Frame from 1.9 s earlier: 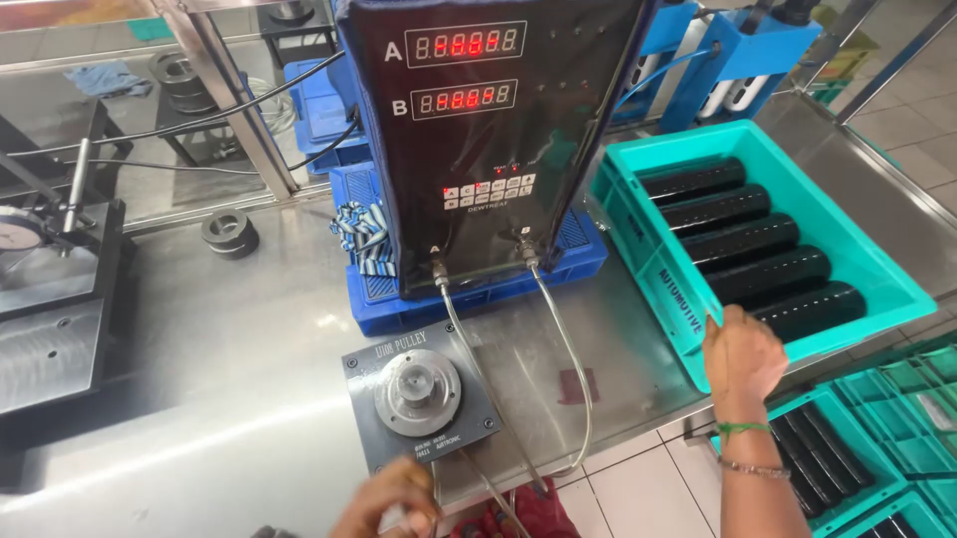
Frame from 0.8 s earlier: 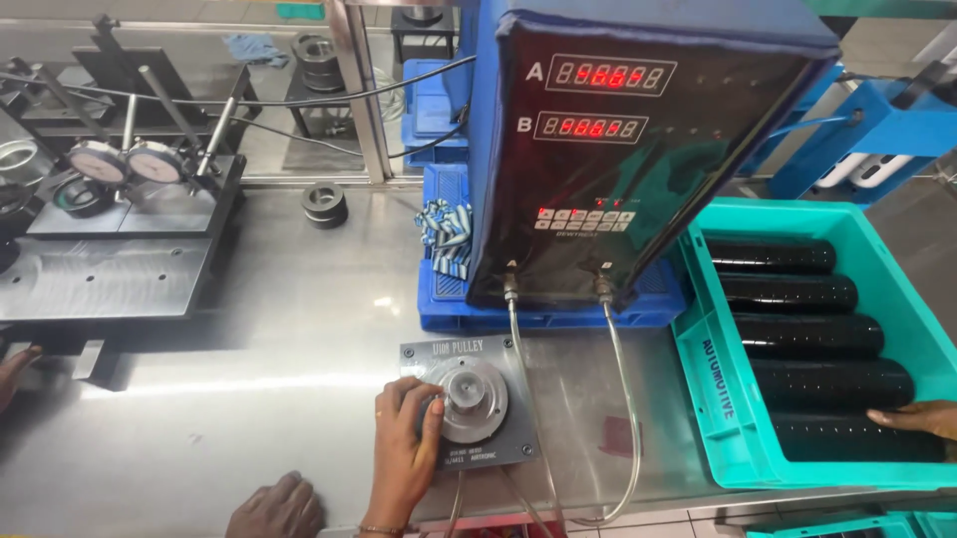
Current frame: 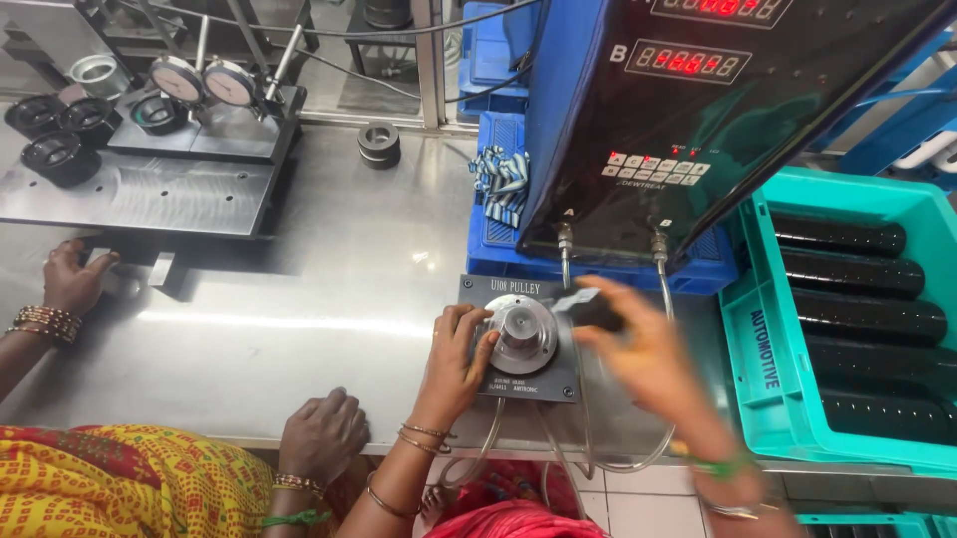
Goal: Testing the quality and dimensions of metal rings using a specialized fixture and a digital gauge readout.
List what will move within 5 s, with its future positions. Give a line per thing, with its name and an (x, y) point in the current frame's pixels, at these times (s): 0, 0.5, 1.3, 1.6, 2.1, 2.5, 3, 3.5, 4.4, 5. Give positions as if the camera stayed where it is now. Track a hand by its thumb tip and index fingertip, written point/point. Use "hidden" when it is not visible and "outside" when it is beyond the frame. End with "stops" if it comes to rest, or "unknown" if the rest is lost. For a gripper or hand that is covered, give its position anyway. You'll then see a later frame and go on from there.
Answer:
black metal ring: (580, 306) (520, 334) (524, 337) (534, 338) (397, 314) (266, 348) (266, 348) (266, 348) (266, 348) hidden
black metal ring: (603, 311) (567, 319) (770, 356) (681, 341) (507, 332) (508, 344) (519, 329) (528, 335) (261, 364) (216, 142)
black metal ring: hidden hidden hidden hidden hidden hidden hidden (909, 373) (534, 327) (559, 342)
black metal ring: hidden hidden hidden hidden hidden hidden hidden (922, 379) (812, 359) (727, 344)
black metal ring: hidden hidden hidden hidden hidden hidden hidden (949, 387) (835, 366) (752, 351)
left hand: (496, 335)/(489, 314) (536, 337)/(513, 294) (523, 384)/(510, 301) (548, 374)/(531, 304) (422, 326)/(385, 324) (376, 334)/(346, 310) (514, 367)/(500, 289) (538, 371)/(526, 303) (358, 334)/(325, 317) (507, 367)/(503, 299)
right hand: (583, 335)/(588, 285) (557, 329)/(560, 309) (831, 345)/(819, 350) (715, 330)/(714, 321) (494, 358)/(511, 344) (790, 336)/(811, 330) (878, 382)/(896, 404) (931, 367)/(956, 358) (495, 362)/(481, 347) (733, 346)/(750, 325)

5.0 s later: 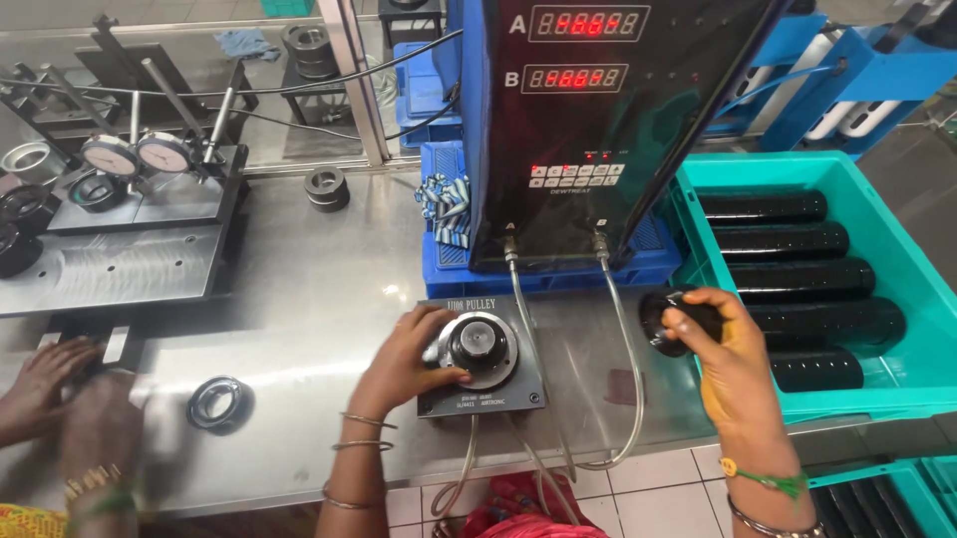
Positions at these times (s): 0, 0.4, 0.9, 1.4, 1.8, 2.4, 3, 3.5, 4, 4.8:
black metal ring: (477, 342) (486, 347) (456, 324) (264, 391) (169, 404) stops
black metal ring: (667, 321) (656, 335) (556, 326) (454, 338) (470, 345) (474, 351) (402, 322) (274, 375) (154, 425) (154, 425)
black metal ring: (694, 324) (675, 338) (577, 326) (479, 330) (567, 301) (613, 322) (491, 335) (470, 353) (473, 346) (412, 321)
left hand: (469, 380)/(456, 315) (495, 385)/(488, 324) (488, 354)/(449, 339) (302, 390)/(272, 381) (513, 371)/(479, 314) (510, 384)/(481, 322) (439, 342)/(406, 333) (291, 386)/(260, 375) (493, 376)/(466, 312) (447, 339)/(405, 340)
right hand: (671, 322)/(683, 300) (658, 333)/(667, 316) (552, 323)/(554, 308) (463, 374)/(444, 360) (559, 304)/(567, 277) (611, 313)/(623, 304) (474, 345)/(499, 334) (615, 299)/(625, 286) (790, 343)/(836, 351) (566, 332)/(586, 292)

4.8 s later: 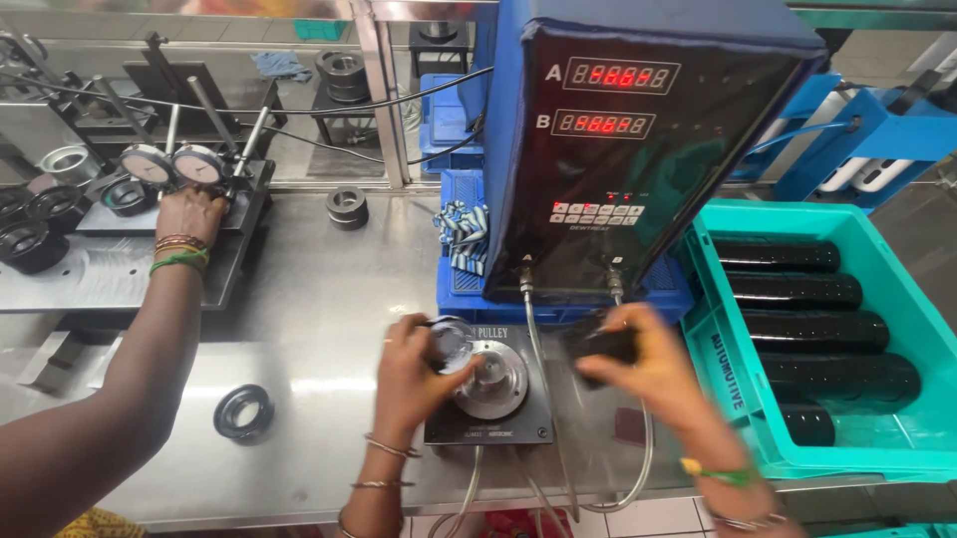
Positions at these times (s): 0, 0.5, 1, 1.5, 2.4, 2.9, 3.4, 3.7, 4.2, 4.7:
black metal ring: (447, 345) (261, 397) (219, 387) stops
black metal ring: (589, 356) (457, 348) (484, 367) (503, 370) (309, 395) (257, 404) stops
black metal ring: (607, 351) (611, 353) (615, 354) (659, 361) (481, 363) (485, 382) (500, 373) (502, 373) (500, 351) (342, 382)
black metal ring: (624, 348) (630, 350) (637, 351) (680, 358) (497, 360) (506, 368) (666, 355) (653, 358) (599, 354) (499, 355)
left hand: (470, 363)/(429, 361) (298, 392)/(270, 386) (510, 404)/(480, 337) (520, 406)/(501, 346) (347, 396)/(312, 403) (467, 372)/(444, 339) (489, 408)/(478, 345) (512, 399)/(503, 343) (518, 380)/(482, 362) (366, 385)/(330, 397)
right hand: (590, 365)/(612, 326) (481, 399)/(449, 384) (608, 354)/(618, 335) (665, 353)/(672, 337) (478, 411)/(458, 389) (495, 384)/(488, 359) (657, 341)/(664, 324) (644, 345)/(650, 327) (575, 352)/(588, 346) (472, 366)/(491, 358)

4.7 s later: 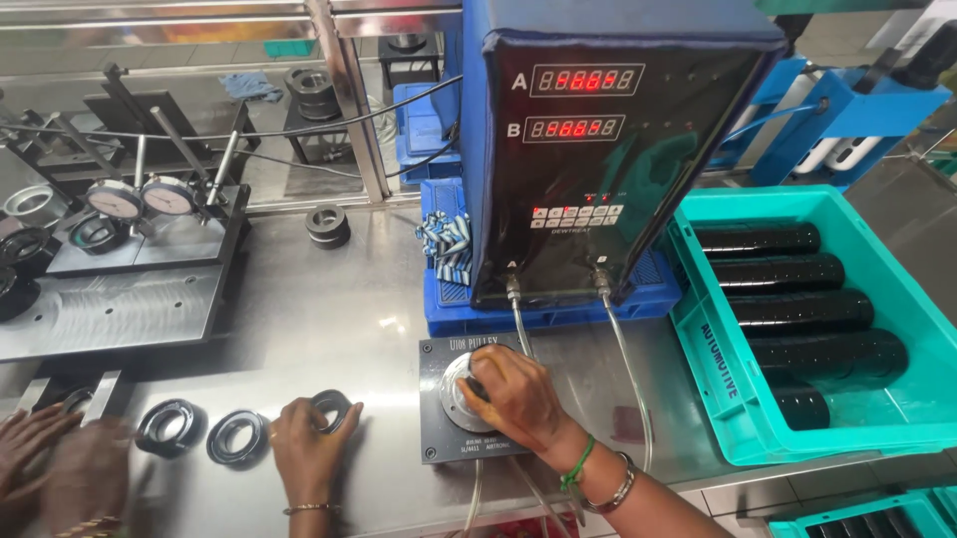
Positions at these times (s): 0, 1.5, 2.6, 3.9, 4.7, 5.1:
black metal ring: (329, 411) (156, 416) stops
black metal ring: (483, 374) (484, 389) (114, 499) stops
black metal ring: hidden (740, 345) (463, 382) (321, 406) (170, 465) (170, 465)
black metal ring: hidden (762, 338) (586, 344) (464, 376) (477, 388) (489, 395)
black metal ring: hidden (788, 333) (607, 338) (473, 369) (664, 348) (653, 350)
left hand: (357, 408)/(321, 425) (510, 412)/(481, 372) (524, 409)/(490, 360) (357, 407)/(320, 417) (492, 420)/(475, 353) (512, 409)/(493, 354)
right hand: (460, 381)/(479, 372) (766, 345)/(786, 316) (592, 344)/(606, 313) (470, 416)/(444, 391) (674, 324)/(674, 317) (661, 321)/(664, 319)

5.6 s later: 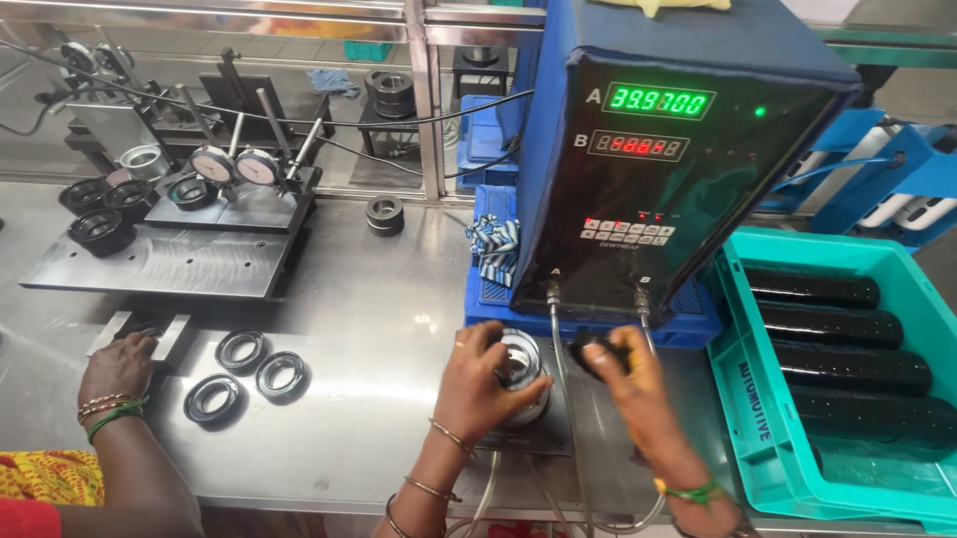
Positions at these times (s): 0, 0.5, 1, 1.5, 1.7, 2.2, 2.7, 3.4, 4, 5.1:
black metal ring: (513, 359) (322, 395) (181, 435) stops
black metal ring: (598, 356) (484, 371) (496, 376) (519, 376) (513, 373) (371, 355) (319, 372) (234, 400) stops
black metal ring: hidden hidden hidden (814, 429) (821, 401) (511, 356) (503, 380) (508, 375) (450, 329) (291, 378)
black metal ring: hidden hidden hidden (836, 427) (850, 400) (522, 349) (572, 360) (688, 380) (527, 373) (491, 369)
left hand: (539, 378)/(500, 363) (359, 397)/(325, 399) (513, 395)/(486, 359) (531, 418)/(516, 351) (535, 412)/(518, 350) (411, 366)/(375, 367) (314, 387)/(288, 372) (499, 415)/(478, 346) (478, 348)/(434, 345) (350, 368)/(330, 355)
right hand: (591, 352)/(606, 348) (483, 397)/(502, 385) (792, 390)/(804, 411) (799, 412)/(809, 408) (846, 379)/(858, 377) (497, 391)/(500, 371) (574, 360)/(580, 339) (702, 358)/(704, 363) (513, 387)/(535, 370) outside/(353, 534)

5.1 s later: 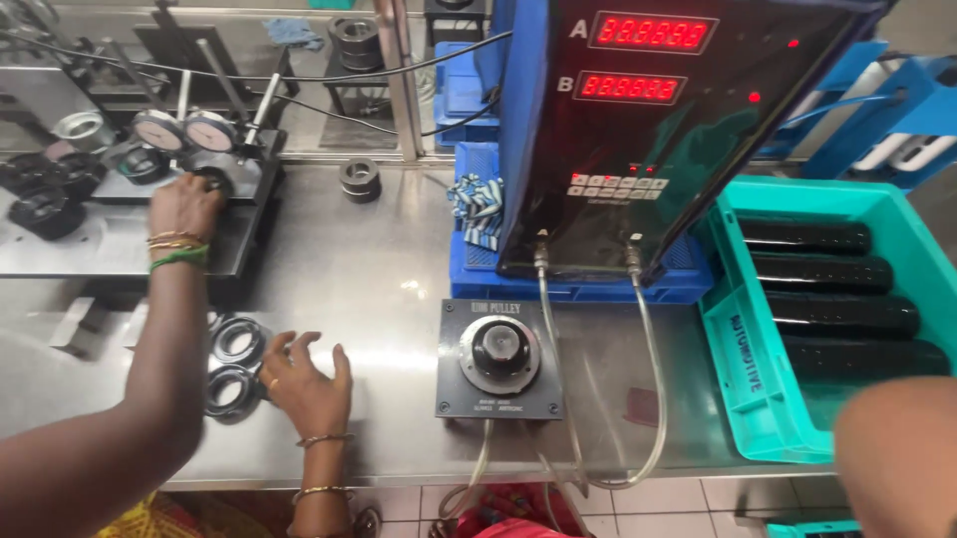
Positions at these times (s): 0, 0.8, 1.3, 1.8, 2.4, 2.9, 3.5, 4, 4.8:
black metal ring: (277, 369) (263, 389) stops
black metal ring: (499, 348) (499, 348) (506, 360) (509, 354) (380, 341) (307, 352) stops
black metal ring: hidden hidden hidden hidden (807, 381) (810, 375) (509, 338) (501, 353) (510, 353)
black metal ring: hidden hidden hidden hidden hidden (829, 375) (522, 325) (547, 345) (651, 363)
black metal ring: hidden hidden hidden hidden hidden (848, 375) (535, 315) (567, 340) (675, 364)
left hand: (340, 351)/(318, 339) (359, 324)/(335, 312) (540, 401)/(501, 326) (538, 400)/(513, 327) (414, 348)/(376, 352) (441, 336)/(414, 319) (451, 309)/(470, 306) (542, 388)/(496, 320) (530, 391)/(522, 327)
right hand: (359, 528)/(355, 515) (563, 362)/(584, 342) (813, 388)/(818, 417) (768, 338)/(765, 313) (779, 382)/(788, 373) (821, 352)/(811, 346) (504, 350)/(513, 314) (540, 346)/(550, 316) (662, 362)/(669, 338)

